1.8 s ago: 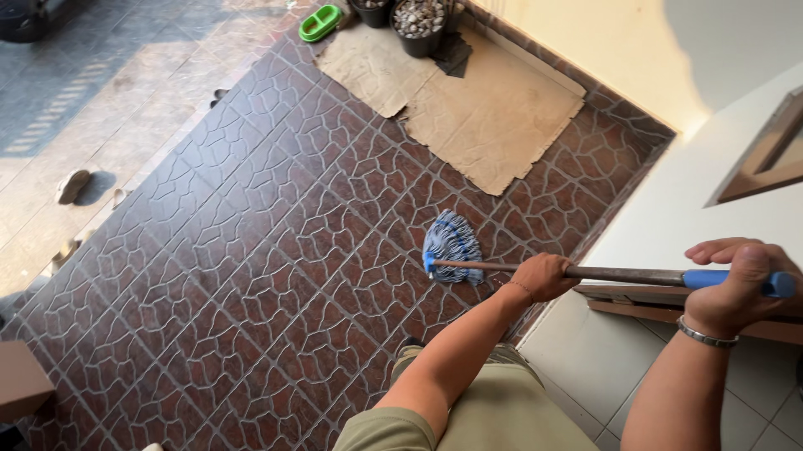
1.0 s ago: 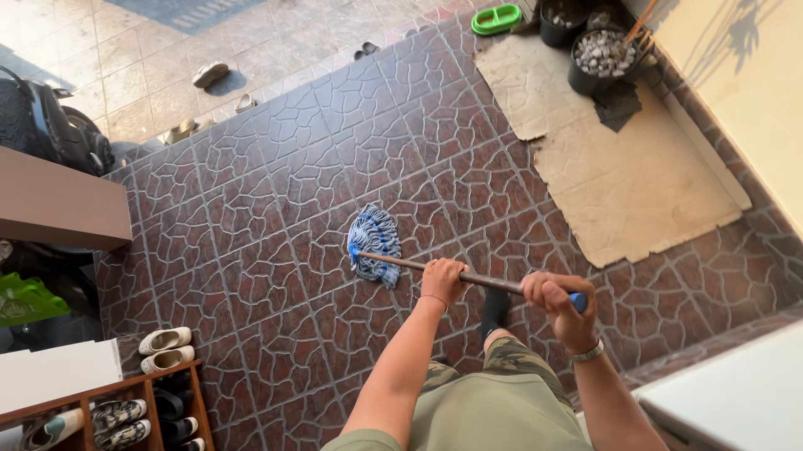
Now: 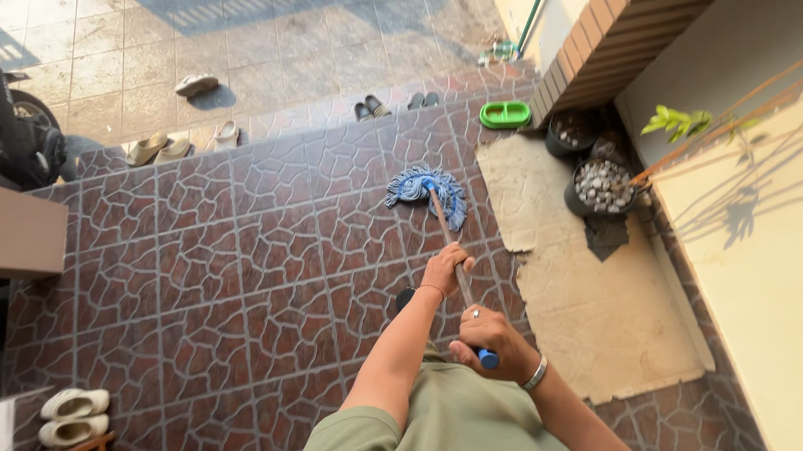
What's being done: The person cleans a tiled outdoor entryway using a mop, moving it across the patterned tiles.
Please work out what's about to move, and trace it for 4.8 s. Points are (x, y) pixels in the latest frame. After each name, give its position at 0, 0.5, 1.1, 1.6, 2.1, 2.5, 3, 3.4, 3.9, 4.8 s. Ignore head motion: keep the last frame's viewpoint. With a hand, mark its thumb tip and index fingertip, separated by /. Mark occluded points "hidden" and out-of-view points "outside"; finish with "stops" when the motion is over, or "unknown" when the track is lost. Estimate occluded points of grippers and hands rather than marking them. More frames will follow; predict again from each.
blue string mop with long handle: (439, 210) (429, 128) (415, 102) (313, 149) (189, 177) (91, 156) (35, 162) (11, 192) (92, 303) outside
left hand: (471, 259)/(464, 261) (467, 187)/(461, 189) (502, 100)/(498, 105) (407, 133)/(403, 134) (271, 163)/(264, 161) (229, 193)/(222, 195) (228, 225)/(226, 231) (193, 239)/(181, 244) (161, 276)/(178, 284) (110, 329)/(99, 329)
right hand: (452, 347)/(479, 351) (440, 202)/(459, 209) outside/(566, 16) (459, 34)/(462, 61) (256, 97)/(275, 110) (165, 108)/(185, 114) (75, 142)/(101, 142) (107, 230)/(118, 211) (121, 316)/(129, 289) outside/(14, 288)

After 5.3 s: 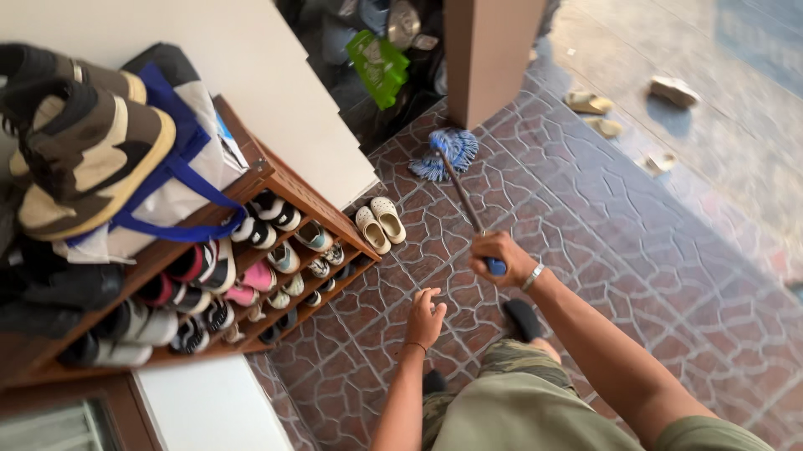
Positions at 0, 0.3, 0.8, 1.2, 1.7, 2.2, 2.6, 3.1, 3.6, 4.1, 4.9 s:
blue string mop with long handle: (455, 183) (453, 272) (495, 257) (534, 171) (558, 128) (445, 211) (459, 216) (557, 142) (541, 167) (462, 227) (634, 156)
left hand: (442, 304)/(437, 289) (457, 327)/(442, 287) (491, 308)/(487, 303) (463, 266)/(465, 240) (442, 265)/(443, 248) (417, 286)/(435, 251) (445, 281)/(443, 278) (450, 227)/(460, 209) (453, 241)/(470, 216) (431, 288)/(421, 278) (498, 210)/(523, 191)
right hand: (475, 261)/(488, 263) (428, 389)/(448, 390) (436, 392)/(465, 398) (482, 264)/(498, 270) (492, 230)/(508, 231) (359, 299)/(379, 314) (361, 303)/(380, 318) (478, 213)/(487, 217) (428, 260)/(441, 265) (326, 273)/(343, 292) (521, 209)/(531, 214)

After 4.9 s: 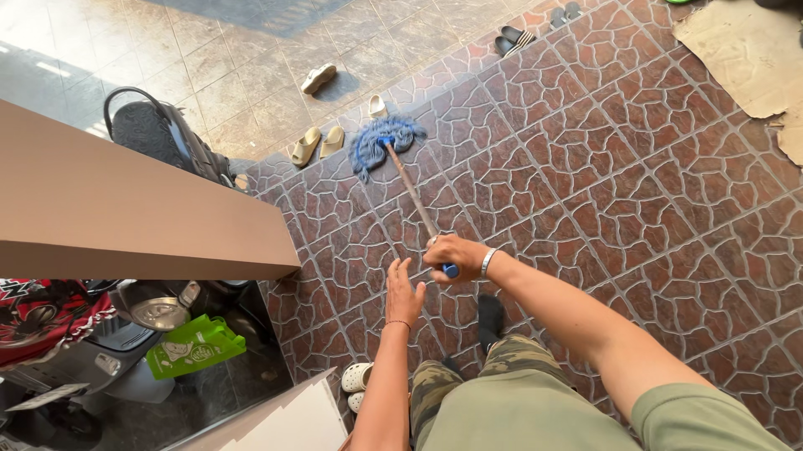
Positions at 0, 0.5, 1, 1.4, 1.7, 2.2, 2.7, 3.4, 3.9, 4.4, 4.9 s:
blue string mop with long handle: (403, 170) (422, 247) (456, 324) (484, 195) (515, 138) (639, 222) (651, 175) (637, 89) outside outside outside
left hand: (423, 286)/(407, 259) (464, 309)/(461, 293) (490, 364)/(470, 366) (495, 259)/(488, 254) (476, 236)/(476, 196) (628, 272)/(608, 272) (665, 277)/(652, 274) (642, 177)/(619, 176) outside outside outside
right hand: (436, 276)/(444, 268) (450, 410)/(468, 401) outside (488, 345)/(504, 339) (524, 267)/(536, 262) (742, 388)/(777, 392) outside (741, 196)/(727, 220) outside outside outside

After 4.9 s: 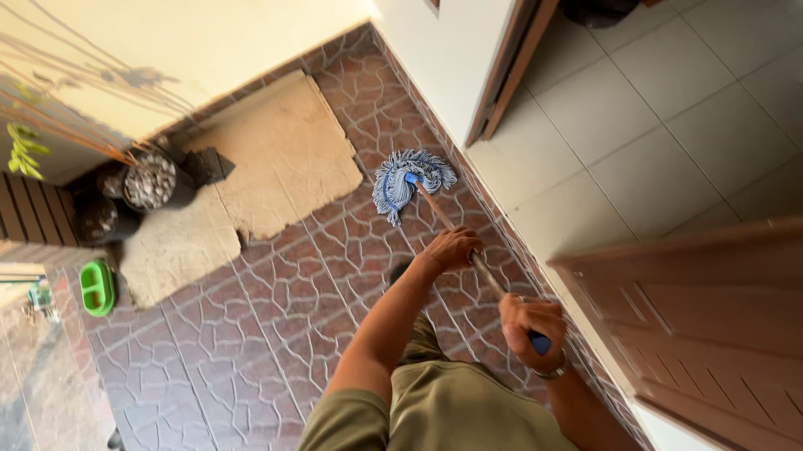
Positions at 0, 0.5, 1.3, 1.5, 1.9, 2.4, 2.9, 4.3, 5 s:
blue string mop with long handle: (430, 202) (367, 80) (452, 139) (514, 195) (512, 315) outside outside (491, 209) (376, 63)
left hand: (474, 264)/(478, 252) (379, 228)/(374, 211) (495, 193)/(492, 166) (569, 211)/(550, 221) (583, 269)/(572, 280) (439, 431)/(429, 438) outside (536, 246)/(528, 254) (413, 220)/(403, 204)
right hand: (511, 329)/(526, 343) (392, 137)/(405, 146) (533, 204)/(542, 211) (675, 190)/(663, 208) (745, 207)/(737, 227) outside outside (633, 288)/(660, 289) (409, 146)/(422, 147)

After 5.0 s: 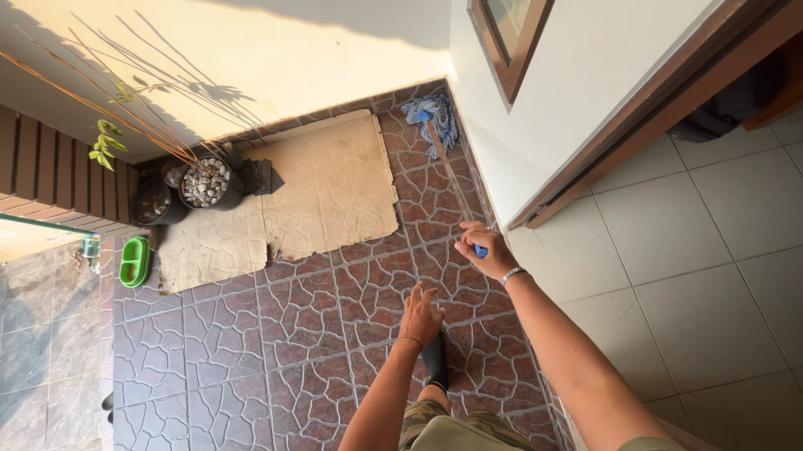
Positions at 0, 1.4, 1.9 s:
blue string mop with long handle: (442, 150) outside outside
left hand: (442, 311)/(435, 289) outside outside
right hand: (455, 246)/(470, 249) outside outside

